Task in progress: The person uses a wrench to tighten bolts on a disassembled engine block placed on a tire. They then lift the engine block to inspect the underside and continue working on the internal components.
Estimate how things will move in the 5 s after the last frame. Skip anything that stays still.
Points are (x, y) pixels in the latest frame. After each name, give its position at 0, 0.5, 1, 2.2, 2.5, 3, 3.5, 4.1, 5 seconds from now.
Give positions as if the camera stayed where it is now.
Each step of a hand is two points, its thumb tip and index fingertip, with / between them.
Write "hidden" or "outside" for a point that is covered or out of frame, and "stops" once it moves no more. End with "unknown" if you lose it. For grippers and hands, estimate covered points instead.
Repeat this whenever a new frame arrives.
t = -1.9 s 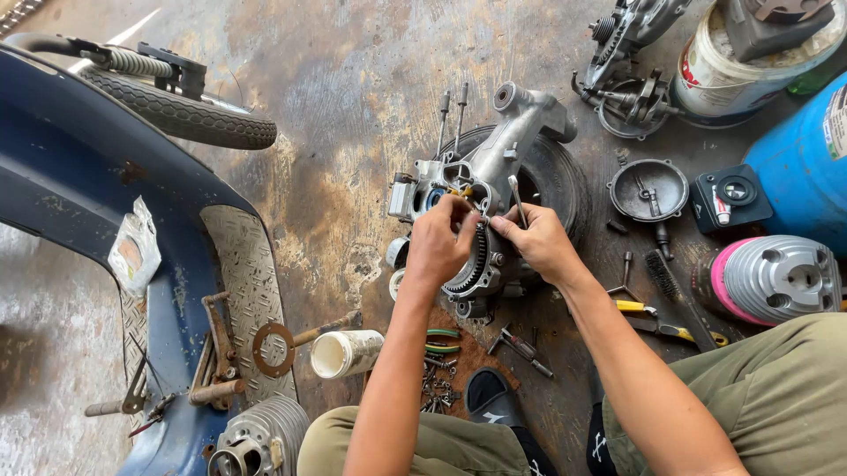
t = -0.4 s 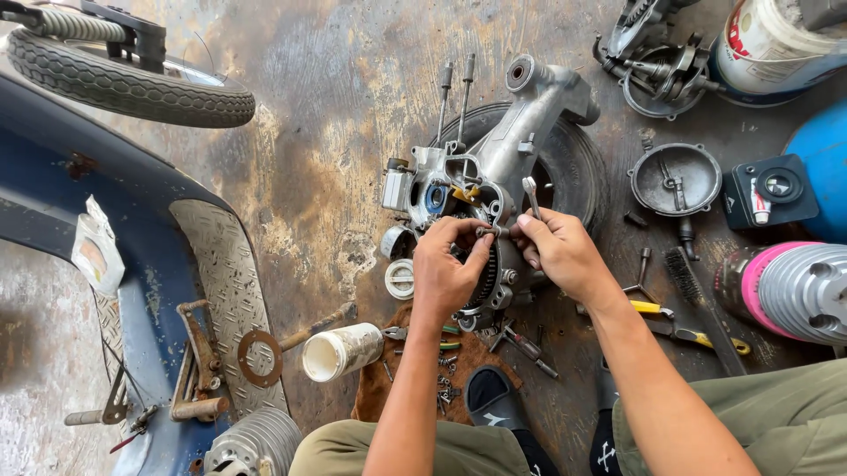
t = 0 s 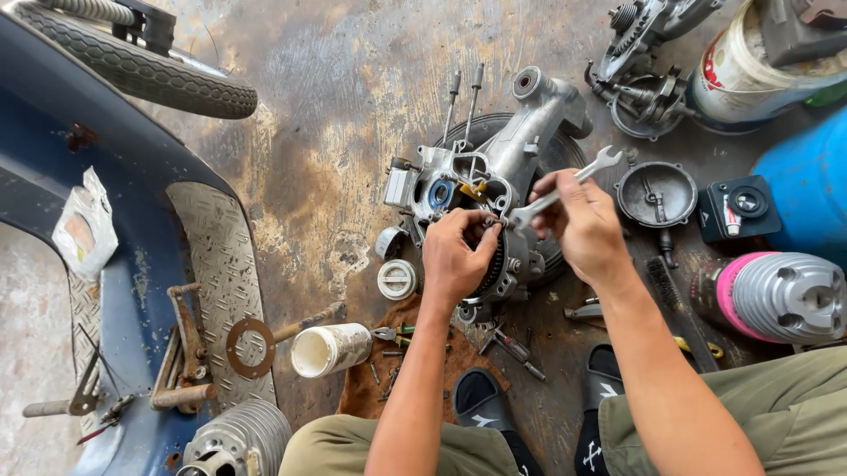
silver open-end wrench: (566, 186) (533, 177) (507, 170) (536, 173) (510, 159) (496, 154) (528, 178) (542, 180) (543, 179)
left hand: (497, 228)/(493, 222) (496, 237)/(488, 227) (495, 238)/(489, 226) (496, 229)/(489, 217) (496, 229)/(489, 216) (498, 225)/(487, 216) (492, 226)/(486, 213) (492, 226)/(486, 211) (498, 226)/(484, 202)
right hand: (568, 170)/(539, 187) (527, 161)/(511, 181) (497, 154)/(491, 183) (520, 167)/(510, 182) (493, 156)/(491, 163) (479, 168)/(485, 157) (505, 178)/(521, 173) (520, 172)/(537, 180) (529, 170)/(526, 196)

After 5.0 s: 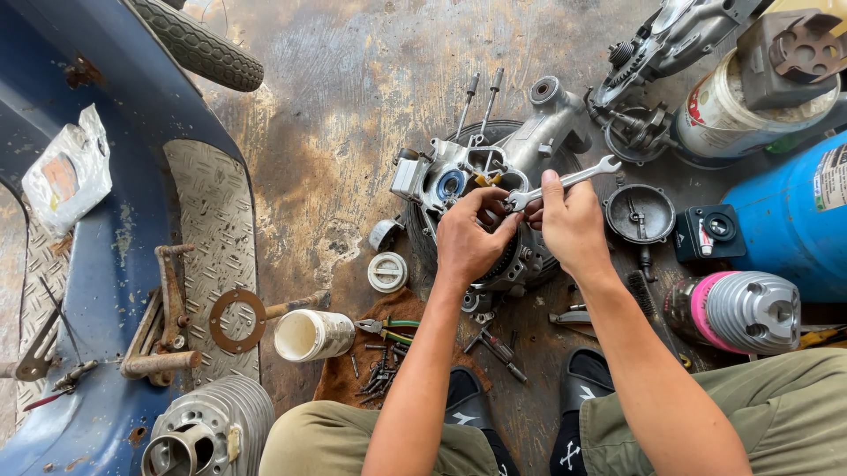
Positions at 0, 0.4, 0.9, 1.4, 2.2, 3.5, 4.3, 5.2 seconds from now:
silver open-end wrench: (564, 181) (559, 174) (553, 165) (523, 166) (571, 181) (512, 251) (524, 245) (472, 180)
left hand: (519, 220)/(508, 196) (513, 180)/(530, 166) (585, 162)/(591, 142) (555, 139)/(554, 115) (590, 181)/(605, 159) (522, 294)/(513, 275) (552, 277)/(539, 264) (452, 171)/(470, 173)
right hand: (553, 172)/(544, 196) (540, 168)/(534, 196) (510, 186)/(523, 199) (520, 220)/(511, 207) (508, 216)/(508, 209) stops

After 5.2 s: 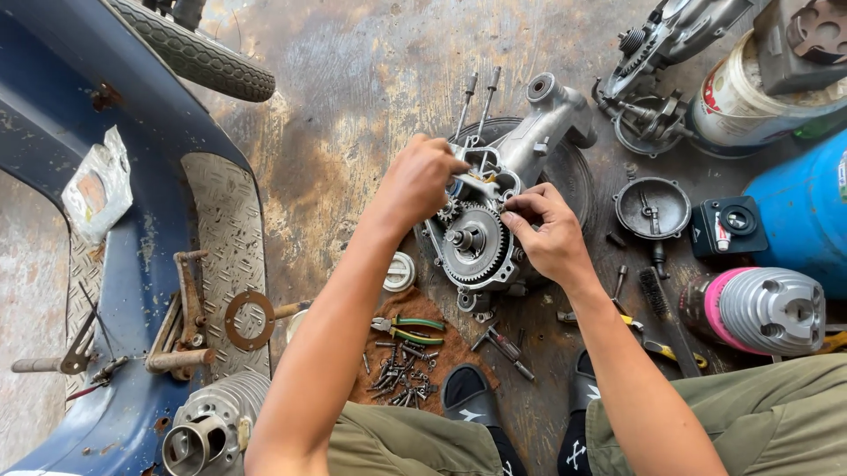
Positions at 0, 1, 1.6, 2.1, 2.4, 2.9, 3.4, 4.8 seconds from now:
silver open-end wrench: (466, 180) (457, 223) (458, 221) (456, 203) (455, 182) (459, 187) (456, 205) (515, 168)
left hand: (446, 173)/(464, 174) (449, 237)/(455, 222) (448, 231)/(456, 215) (444, 205)/(452, 195) (454, 189)/(448, 151) (440, 165)/(431, 165) (432, 196)/(426, 188) (543, 142)/(543, 99)

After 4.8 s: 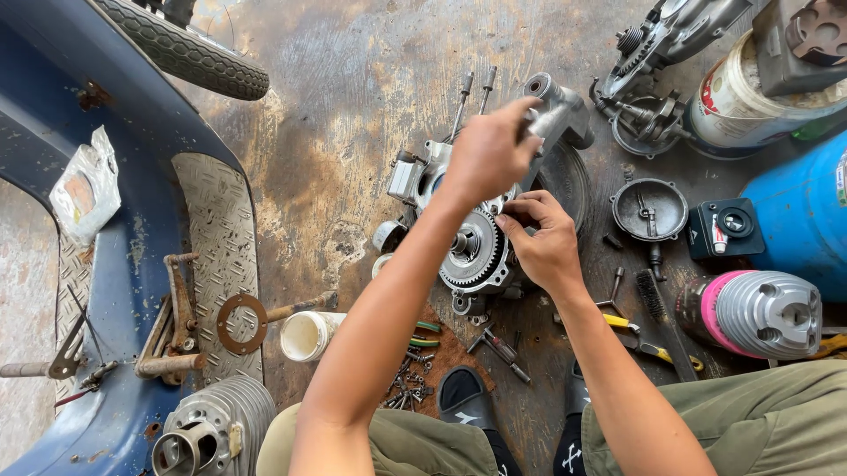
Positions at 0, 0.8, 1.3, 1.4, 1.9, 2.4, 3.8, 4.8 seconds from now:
silver open-end wrench: (513, 169) (481, 235) (456, 197) (459, 186) (474, 172) (465, 179) (480, 216) (474, 220)
left hand: (542, 142)/(543, 99) (465, 263)/(479, 261) (421, 191)/(441, 184) (423, 172)/(445, 165) (463, 140)/(467, 142) (434, 152)/(452, 150) (464, 224)/(467, 224) (462, 228)/(460, 225)

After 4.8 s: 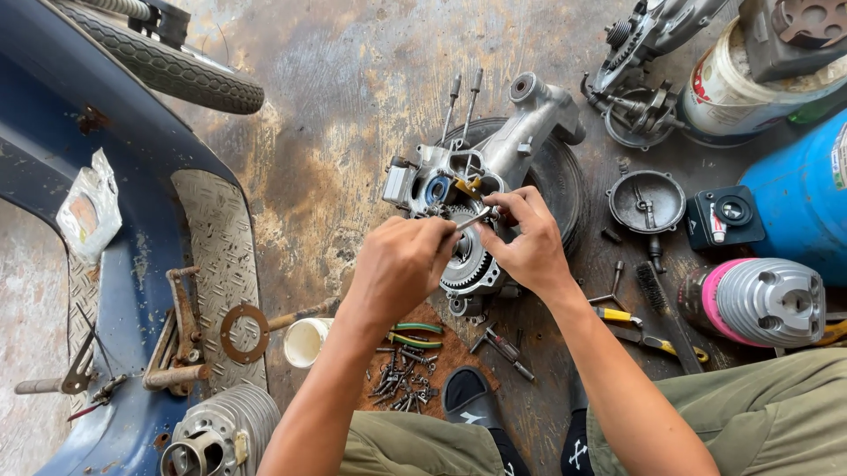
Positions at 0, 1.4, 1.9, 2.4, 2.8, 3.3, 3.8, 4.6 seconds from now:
silver open-end wrench: (463, 226) (409, 208) (439, 216) (449, 207) (442, 215) (445, 207) (450, 205) (440, 194)
left hand: (452, 235)/(450, 232) (400, 220)/(396, 217) (428, 214)/(429, 212) (431, 200)/(432, 204) (424, 215)/(422, 217) (428, 205)/(427, 203) (439, 196)/(437, 197) (415, 181)/(422, 187)

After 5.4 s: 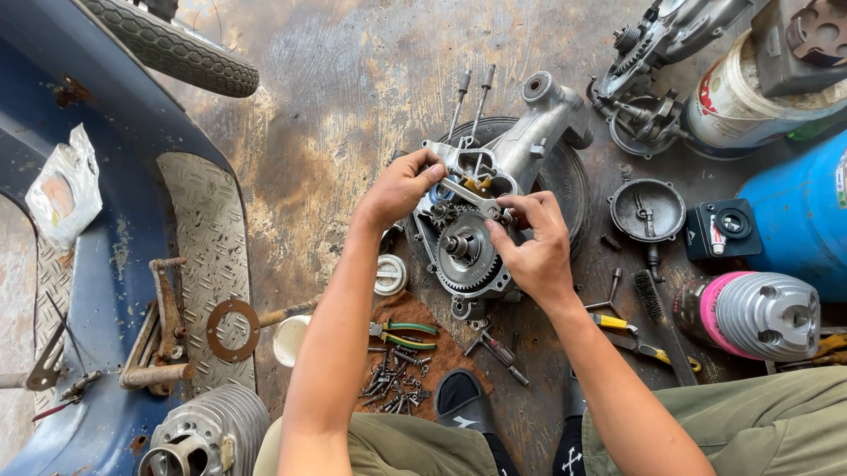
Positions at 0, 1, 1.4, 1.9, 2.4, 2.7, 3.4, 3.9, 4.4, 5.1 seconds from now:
silver open-end wrench: (461, 190) (466, 192) (465, 190) (465, 190) (468, 189) (469, 188) (469, 192) (462, 212) (478, 222) (472, 223)
left hand: (442, 167)/(447, 176) (455, 176)/(449, 178) (457, 175)/(452, 175) (456, 177)/(450, 177) (458, 173)/(454, 173) (458, 170)/(454, 170) (459, 177)/(457, 180) (468, 216)/(470, 194) (478, 224)/(487, 202) (473, 226)/(480, 206)
right hand: (487, 220)/(498, 201) (490, 221)/(498, 199) (491, 219)/(496, 199) (489, 219)/(495, 200) (490, 219)/(495, 198) (489, 219)/(496, 199) (490, 216)/(494, 197) (499, 220)/(499, 208) stops

